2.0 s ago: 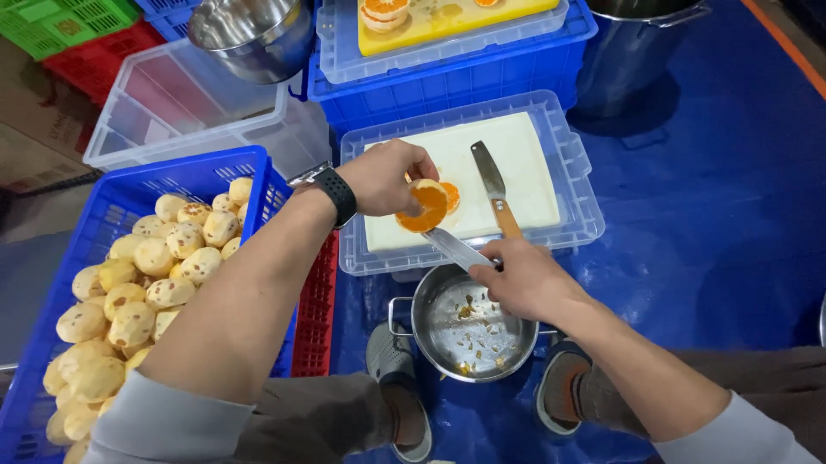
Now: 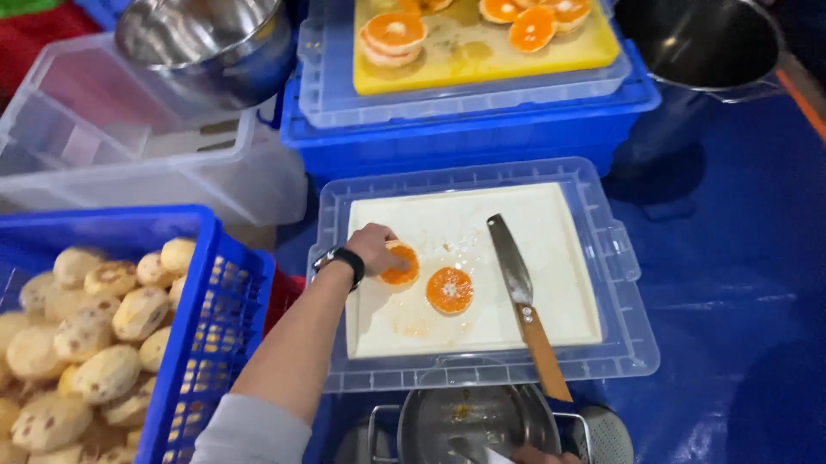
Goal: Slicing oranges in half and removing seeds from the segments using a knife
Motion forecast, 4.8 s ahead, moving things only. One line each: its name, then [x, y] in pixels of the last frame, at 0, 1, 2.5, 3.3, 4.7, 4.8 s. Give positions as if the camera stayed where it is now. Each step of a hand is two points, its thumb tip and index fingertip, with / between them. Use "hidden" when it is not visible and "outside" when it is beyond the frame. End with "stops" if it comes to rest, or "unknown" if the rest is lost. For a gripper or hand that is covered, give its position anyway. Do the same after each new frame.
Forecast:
orange slice: [449, 290] [449, 290] [435, 445] [457, 448] [464, 456] [464, 453]
black-handled knife: [503, 458] [557, 222] outside outside outside outside
left hand: [409, 266]/[398, 249] [460, 33]/[453, 6] [456, 460]/[437, 430] [464, 463]/[455, 426] [467, 449]/[463, 426] [466, 445]/[462, 424]
right hand: outside/[502, 449] [559, 241]/[558, 217] outside outside outside outside

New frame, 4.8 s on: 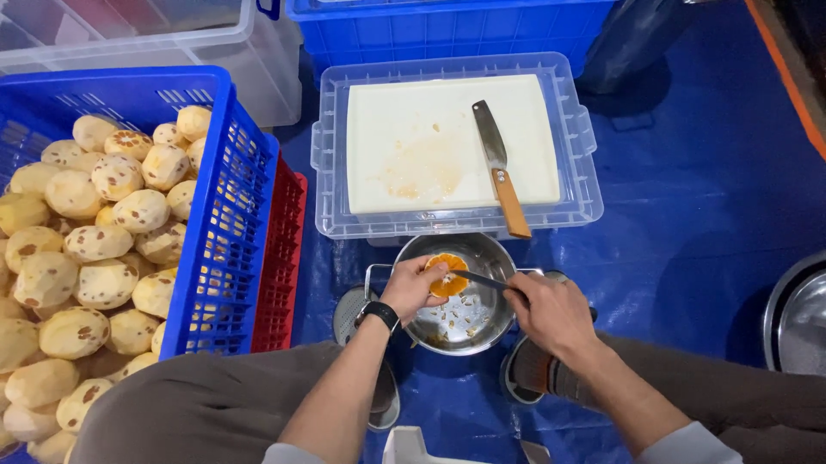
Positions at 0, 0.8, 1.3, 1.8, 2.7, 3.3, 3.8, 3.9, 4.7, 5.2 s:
orange slice: [447, 275] [447, 274] [443, 268] [452, 272] [460, 280] [459, 279] [450, 269] [446, 267] [452, 265] [464, 270]
right hand: [509, 293]/[511, 294] [509, 288]/[514, 292] [506, 293]/[512, 293] [513, 293]/[515, 291] [527, 288]/[522, 290] [521, 294]/[524, 297] [518, 300]/[522, 300] [523, 290]/[526, 292] [522, 281]/[520, 284] [524, 288]/[521, 288]

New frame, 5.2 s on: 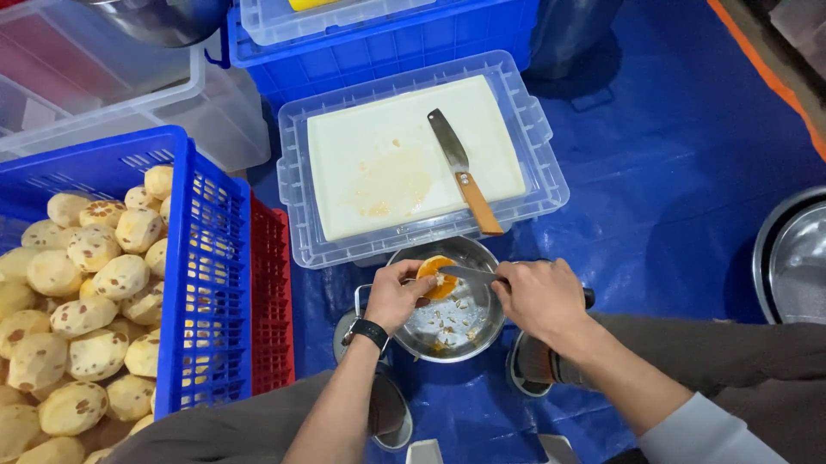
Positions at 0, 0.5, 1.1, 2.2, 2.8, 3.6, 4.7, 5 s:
orange slice: [438, 277] [440, 287] [437, 282] [437, 283] [433, 275] [422, 269] [423, 285] [423, 287]
black-handled knife: [483, 276] [486, 290] [484, 290] [483, 278] [482, 288] [479, 298] [490, 282] [493, 280]
left hand: [438, 280]/[432, 265] [438, 280]/[437, 274] [433, 275]/[432, 271] [431, 280]/[432, 270] [426, 275]/[429, 268] [414, 266]/[417, 260] [425, 289]/[418, 275] [425, 289]/[418, 277]
right hand: [502, 282]/[501, 283] [493, 299]/[493, 304] [500, 292]/[496, 297] [498, 284]/[498, 286] [493, 293]/[495, 292] [499, 301]/[502, 306] [504, 292]/[504, 288] [508, 293]/[510, 291]

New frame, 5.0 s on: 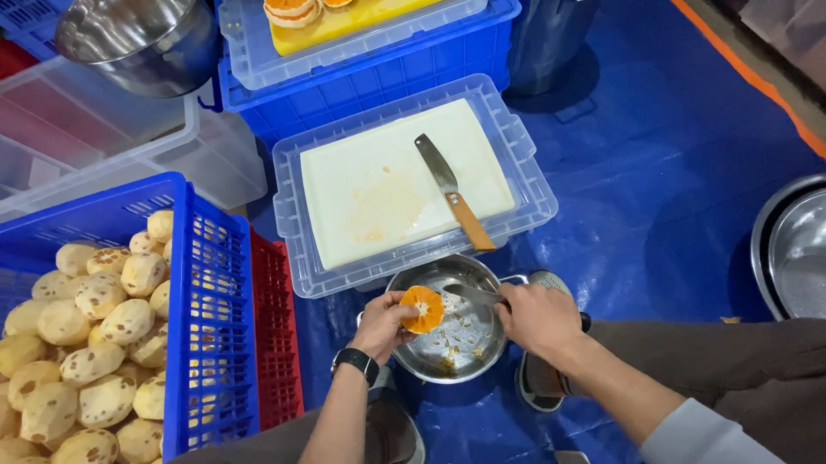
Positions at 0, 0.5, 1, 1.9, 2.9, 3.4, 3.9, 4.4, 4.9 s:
orange slice: [421, 308] [422, 308] [432, 293] [437, 298] [435, 310] [434, 310] [424, 303] stops
black-handled knife: [488, 296] [490, 306] [480, 320] [486, 310] [480, 302] [483, 300] [487, 296] [485, 296] [484, 303]
left hand: [422, 310]/[415, 298] [423, 310]/[416, 296] [428, 309]/[426, 294] [433, 313]/[435, 295] [437, 314]/[436, 290] [435, 317]/[436, 291] [430, 307]/[418, 286] stops
right hand: [503, 308]/[506, 306] [503, 319]/[504, 308] [483, 334]/[490, 342] [488, 321]/[488, 320] [500, 308]/[494, 308] [499, 307]/[505, 311] [502, 307]/[501, 300] stops

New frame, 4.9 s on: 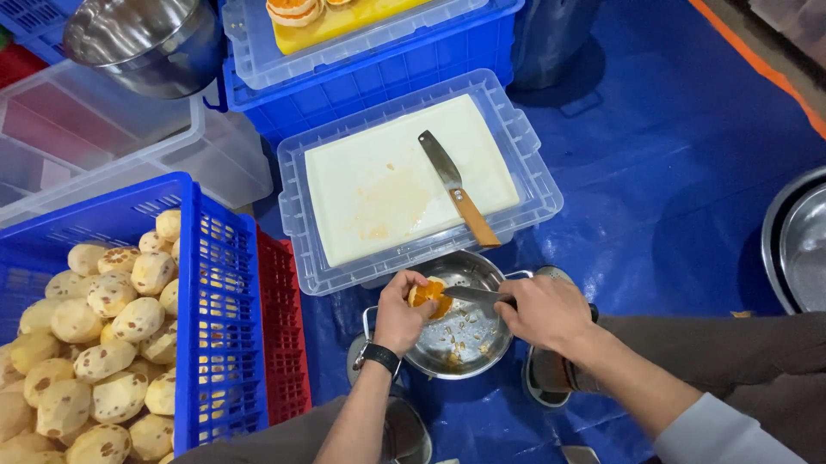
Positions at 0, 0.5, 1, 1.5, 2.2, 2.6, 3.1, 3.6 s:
left hand: [436, 305]/[427, 283] [440, 309]/[430, 288] [440, 309]/[428, 288] [442, 309]/[429, 288] [443, 320]/[440, 287] [439, 316]/[440, 286] [428, 314]/[437, 279] [419, 298]/[416, 272]
right hand: [504, 304]/[502, 298] [502, 309]/[503, 312] [502, 309]/[504, 315] [498, 309]/[504, 315] [502, 303]/[501, 304] [499, 303]/[501, 306] [497, 295]/[504, 302] [497, 298]/[499, 298]

